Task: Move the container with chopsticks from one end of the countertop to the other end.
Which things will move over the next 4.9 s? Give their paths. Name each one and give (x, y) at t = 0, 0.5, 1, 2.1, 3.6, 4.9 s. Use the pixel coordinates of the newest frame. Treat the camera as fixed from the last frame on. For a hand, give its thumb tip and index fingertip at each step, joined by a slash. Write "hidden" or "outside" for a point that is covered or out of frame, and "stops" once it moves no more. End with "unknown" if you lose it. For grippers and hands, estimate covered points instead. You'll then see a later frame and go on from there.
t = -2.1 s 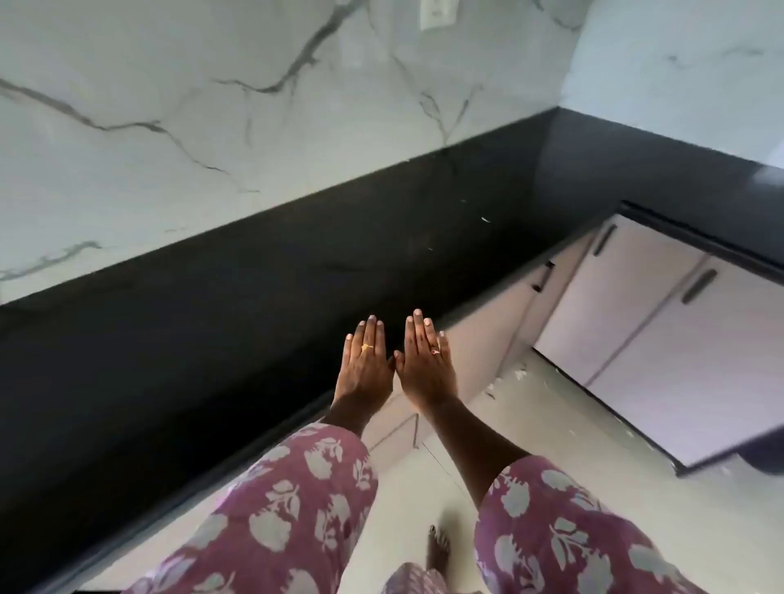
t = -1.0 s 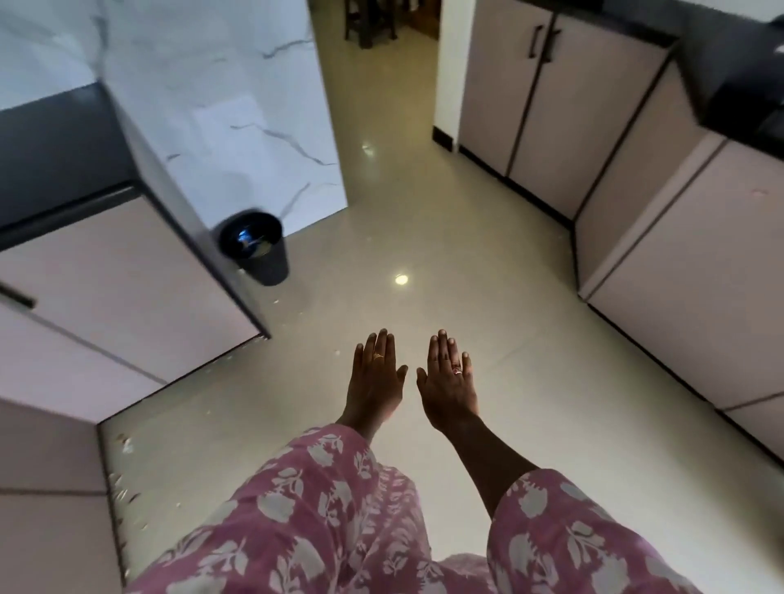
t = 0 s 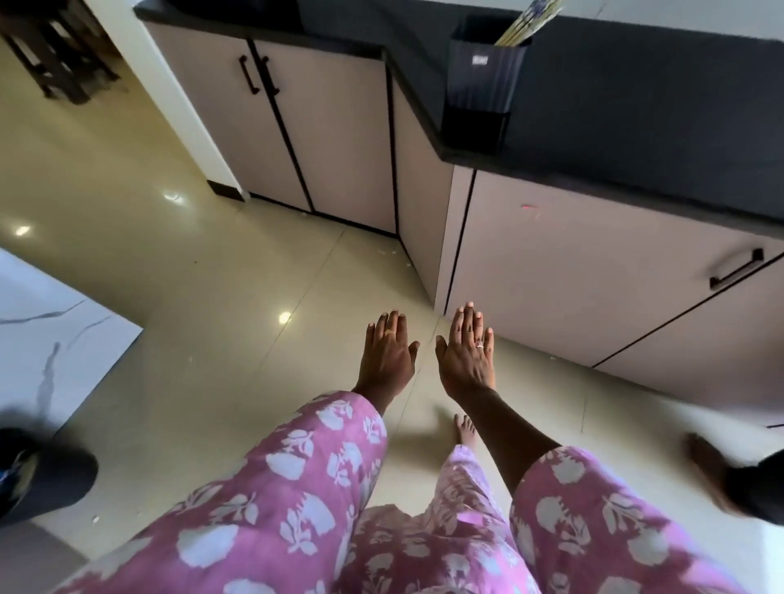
dark ribbed plastic container: (483, 69) (483, 69) (482, 62) (404, 130) outside hidden
left hand: (414, 338)/(400, 310) (465, 151)/(443, 152) (461, 21)/(443, 67) (393, 141)/(373, 146) outside unknown
right hand: (442, 336)/(464, 305) (505, 155)/(526, 134) (511, 45)/(530, 52) (454, 127)/(454, 120) outside unknown

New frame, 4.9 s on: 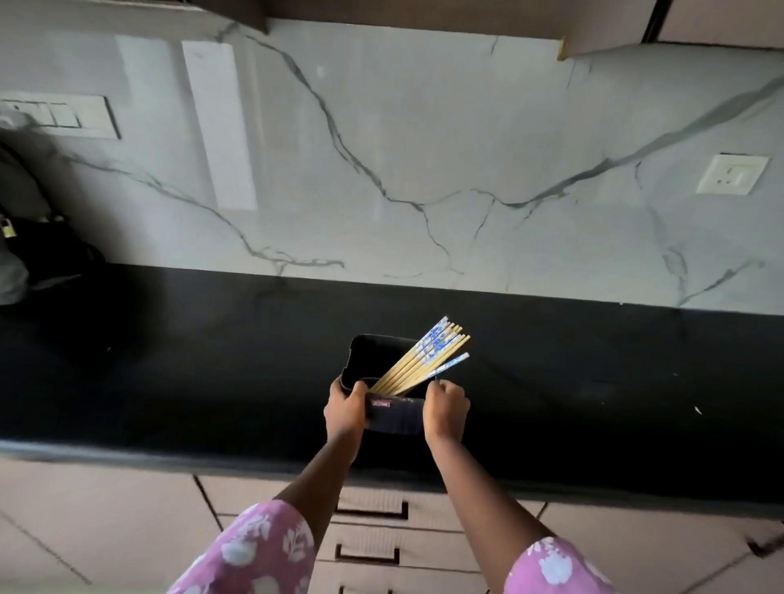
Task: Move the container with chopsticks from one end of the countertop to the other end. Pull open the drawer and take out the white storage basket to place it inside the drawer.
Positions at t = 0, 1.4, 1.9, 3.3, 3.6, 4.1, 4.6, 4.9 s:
dark ribbed plastic container: (390, 389) (387, 352) stops
pink-fronted kitchen drawer: (374, 505) (366, 503) (373, 517) outside outside outside outside outside
white slotted storage basket: hidden hidden hidden (366, 532) (366, 532) (366, 532) (366, 532) (362, 584)
left hand: (361, 384)/(352, 376) (365, 499)/(380, 498) (361, 524)/(369, 489) outside outside outside outside outside
right hand: (440, 388)/(432, 399) (373, 516)/(374, 498) (388, 525)/(383, 490) outside outside outside outside (423, 575)/(446, 540)

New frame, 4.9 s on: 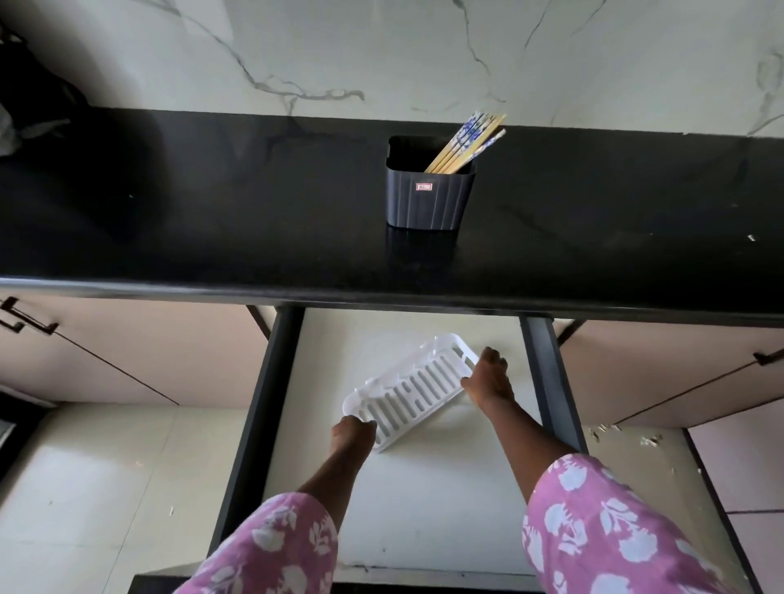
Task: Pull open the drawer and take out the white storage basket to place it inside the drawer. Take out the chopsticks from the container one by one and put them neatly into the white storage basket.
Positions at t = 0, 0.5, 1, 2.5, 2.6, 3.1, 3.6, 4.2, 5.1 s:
dark ribbed plastic container: (428, 189) (428, 189) (428, 189) (425, 189) (428, 192) (470, 206) stops
white slotted storage basket: (410, 391) (410, 395) (418, 435) stops
wooden chopstick with blue-white end: hidden hidden hidden hidden hidden (523, 174) (521, 180) (523, 174) (485, 178)
left hand: (366, 429)/(362, 435) (333, 419)/(340, 413) (339, 445)/(349, 443) (383, 291)/(359, 259) (383, 291)/(360, 258) (383, 292)/(362, 259) (383, 292)/(364, 263) (383, 292)/(362, 264) (410, 149)/(422, 156)
right hand: (467, 380)/(487, 355) (498, 396)/(490, 400) (513, 451)/(503, 449) (461, 171)/(453, 170) (464, 173)/(455, 171) (505, 200)/(501, 201) (555, 144)/(576, 150) (559, 141)/(567, 147) (576, 193)/(564, 202)

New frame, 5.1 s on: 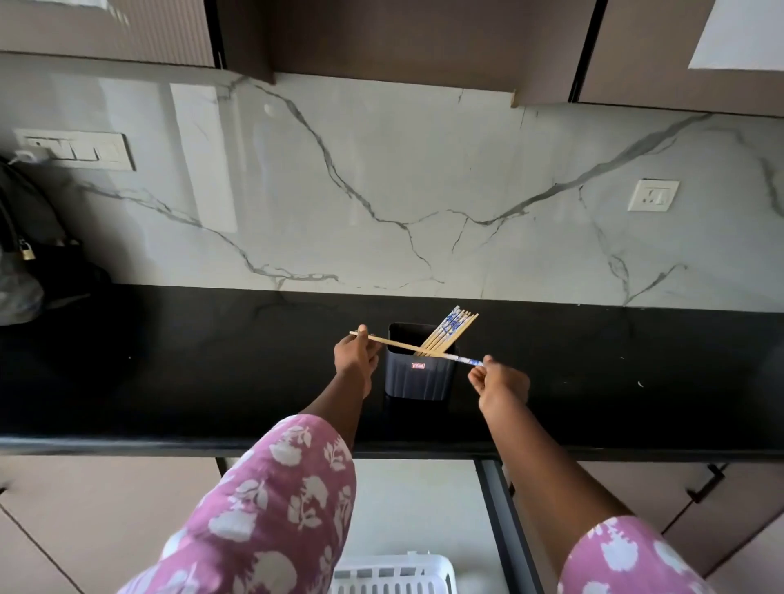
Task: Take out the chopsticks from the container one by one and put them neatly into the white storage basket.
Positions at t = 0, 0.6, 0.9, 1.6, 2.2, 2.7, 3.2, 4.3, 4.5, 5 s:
wooden chopstick with blue-white end: (416, 349) (401, 412) (382, 461) (374, 584) stops
wooden chopstick with blue-white end: hidden hidden hidden hidden hidden hidden hidden (457, 337) (458, 327) (448, 296)
left hand: (365, 329)/(373, 334) (367, 371)/(378, 370) (352, 405)/(357, 410) (339, 426)/(329, 404) (354, 432)/(333, 403) stops
right hand: (482, 357)/(476, 363) (406, 409)/(401, 407) (383, 464)/(380, 458) (390, 581)/(380, 589) (389, 585)/(375, 585) outside (390, 450)/(381, 450) (462, 323)/(464, 326) (466, 304)/(467, 312) (461, 268)/(458, 279)

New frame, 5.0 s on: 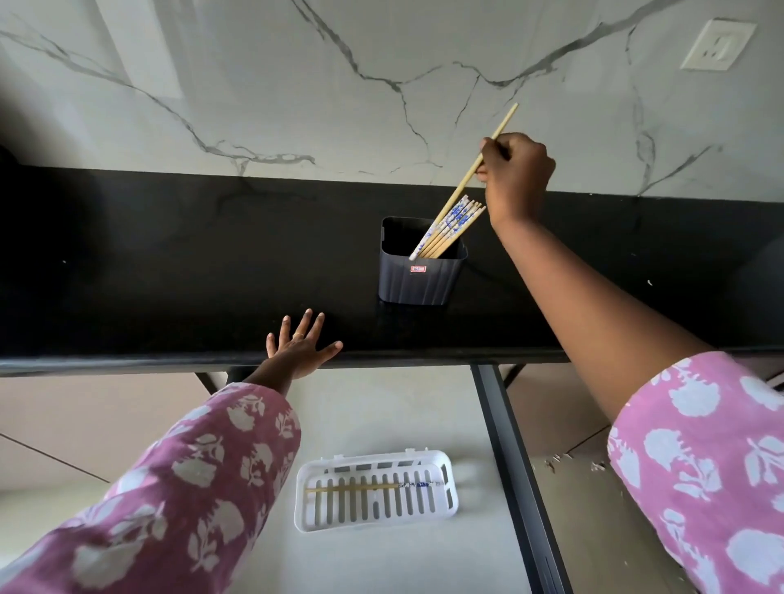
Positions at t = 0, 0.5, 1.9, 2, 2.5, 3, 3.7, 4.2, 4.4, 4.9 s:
wooden chopstick with blue-white end: (464, 181) (376, 381) (375, 489) stops
wooden chopstick with blue-white end: hidden hidden hidden hidden hidden hidden (446, 230) (453, 206) (465, 174) (413, 292)
right hand: (487, 140)/(481, 157) (358, 356)/(364, 360) (334, 496)/(335, 496) (342, 490)/(339, 492) (375, 401)/(378, 410) (459, 220)/(473, 229) (442, 224)/(446, 227) (457, 197)/(464, 198) (471, 162)/(475, 159) (412, 283)/(412, 271)

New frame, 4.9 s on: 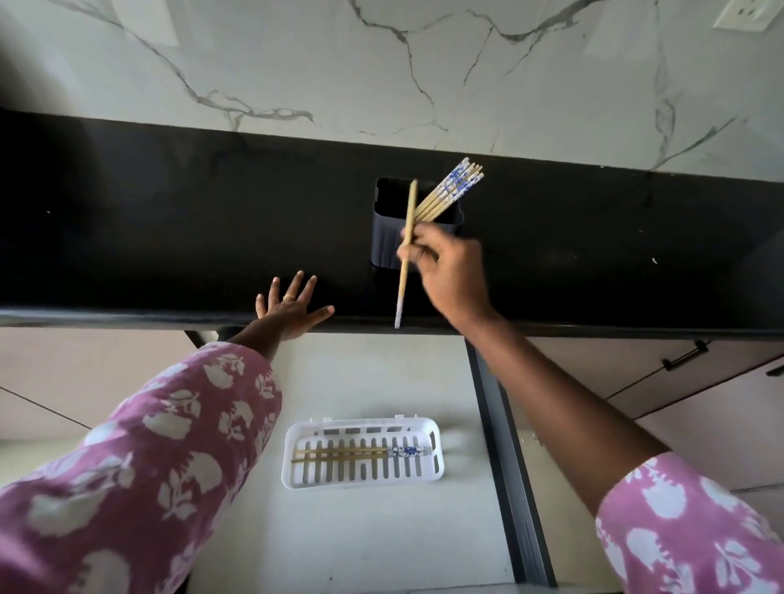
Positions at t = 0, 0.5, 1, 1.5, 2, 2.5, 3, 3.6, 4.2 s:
wooden chopstick with blue-white end: (405, 254) (348, 443) (362, 456) stops
right hand: (405, 243)/(406, 231) (356, 476)/(341, 466) (348, 452)/(338, 460) (347, 452)/(339, 454) (392, 362)/(384, 369) (461, 208)/(457, 208) (446, 200)/(439, 203) (469, 181)/(492, 168) (482, 180)/(485, 171)

